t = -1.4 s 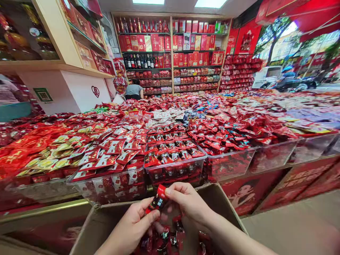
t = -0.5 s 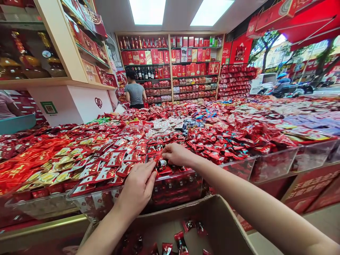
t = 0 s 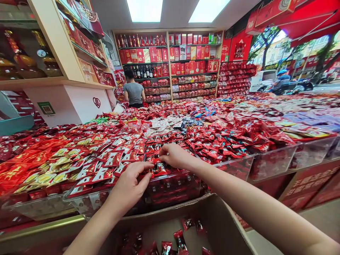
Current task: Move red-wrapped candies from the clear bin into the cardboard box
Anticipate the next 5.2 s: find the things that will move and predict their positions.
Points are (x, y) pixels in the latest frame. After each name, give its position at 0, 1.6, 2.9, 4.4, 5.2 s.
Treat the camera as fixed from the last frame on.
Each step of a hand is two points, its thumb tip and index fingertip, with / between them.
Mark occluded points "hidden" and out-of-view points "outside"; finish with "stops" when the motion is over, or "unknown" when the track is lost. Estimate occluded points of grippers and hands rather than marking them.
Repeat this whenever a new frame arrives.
red and black wrapped candy: hidden hidden (163, 230) (167, 158) (163, 164)
left hand: (152, 173)/(155, 166) (153, 236)/(159, 230) (163, 233)/(161, 219) (164, 170)/(167, 159) (155, 172)/(160, 160)
right hand: (161, 158)/(160, 158) outside (176, 221)/(169, 217) (172, 155)/(173, 159) (171, 160)/(171, 156)

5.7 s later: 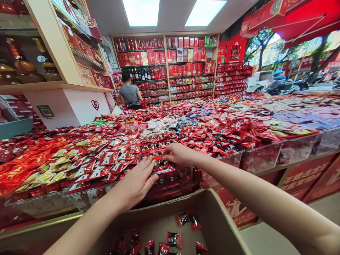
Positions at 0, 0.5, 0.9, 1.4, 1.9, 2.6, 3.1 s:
left hand: (156, 176)/(157, 161) (145, 168)/(147, 155) (145, 168)/(153, 158) (146, 170)/(156, 170) (146, 170)/(153, 169) (142, 169)/(145, 163) (145, 170)/(149, 163)
right hand: (163, 158)/(165, 157) (164, 158)/(165, 156) (159, 163)/(158, 153) (160, 166)/(156, 155) (162, 161)/(161, 155) (165, 163)/(163, 154) (164, 163)/(162, 156)

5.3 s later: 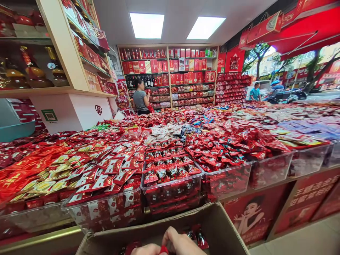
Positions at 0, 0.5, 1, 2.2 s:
red and black wrapped candy: (164, 251) (164, 247) (163, 239) (164, 244)
right hand: outside/(163, 247) outside (171, 237)/(172, 245) (173, 244)/(177, 239)

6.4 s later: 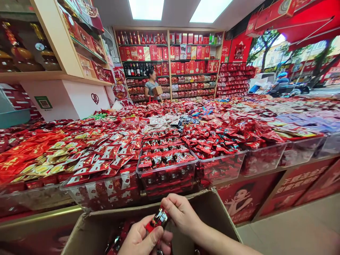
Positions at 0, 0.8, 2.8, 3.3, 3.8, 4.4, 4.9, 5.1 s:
red and black wrapped candy: (159, 219) (162, 211) hidden hidden hidden hidden hidden hidden
red and black wrapped candy: hidden hidden hidden (157, 226) (156, 218) (158, 221) (156, 217) (156, 216)
right hand: (163, 200)/(167, 214) (170, 195)/(170, 204) (164, 243)/(169, 248) (151, 212)/(156, 220) (160, 199)/(159, 216) (163, 203)/(167, 221) (161, 205)/(166, 217) (163, 204)/(167, 216)

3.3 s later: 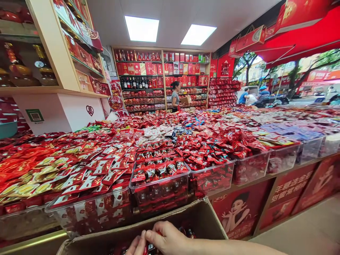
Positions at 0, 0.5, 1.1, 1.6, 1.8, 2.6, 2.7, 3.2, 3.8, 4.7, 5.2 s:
red and black wrapped candy: (150, 247) (150, 237) (151, 241) (149, 237) (149, 235) (145, 243) (145, 245) (144, 237) (139, 192) (140, 160) hidden
right hand: (144, 231)/(150, 241) (153, 215)/(153, 236) (157, 220)/(161, 240) (155, 222)/(160, 236) (156, 221)/(161, 235) (151, 252)/(154, 250) (153, 250)/(155, 253) (156, 252)/(156, 254) (149, 204)/(145, 204) (145, 160)/(139, 162) outside

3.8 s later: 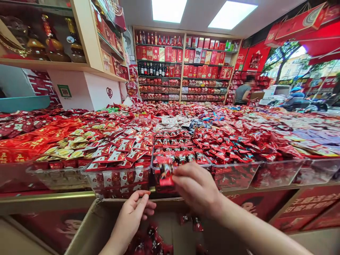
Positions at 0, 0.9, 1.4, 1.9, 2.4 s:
red and black wrapped candy: (165, 171) (159, 143) hidden hidden hidden
left hand: (150, 195)/(151, 195) (151, 195)/(152, 198) outside/(164, 235) (161, 244)/(162, 242) (160, 197)/(158, 186)
right hand: (176, 184)/(172, 182) (164, 144)/(158, 145) (166, 254)/outside (167, 250)/(173, 239) (167, 210)/(168, 227)

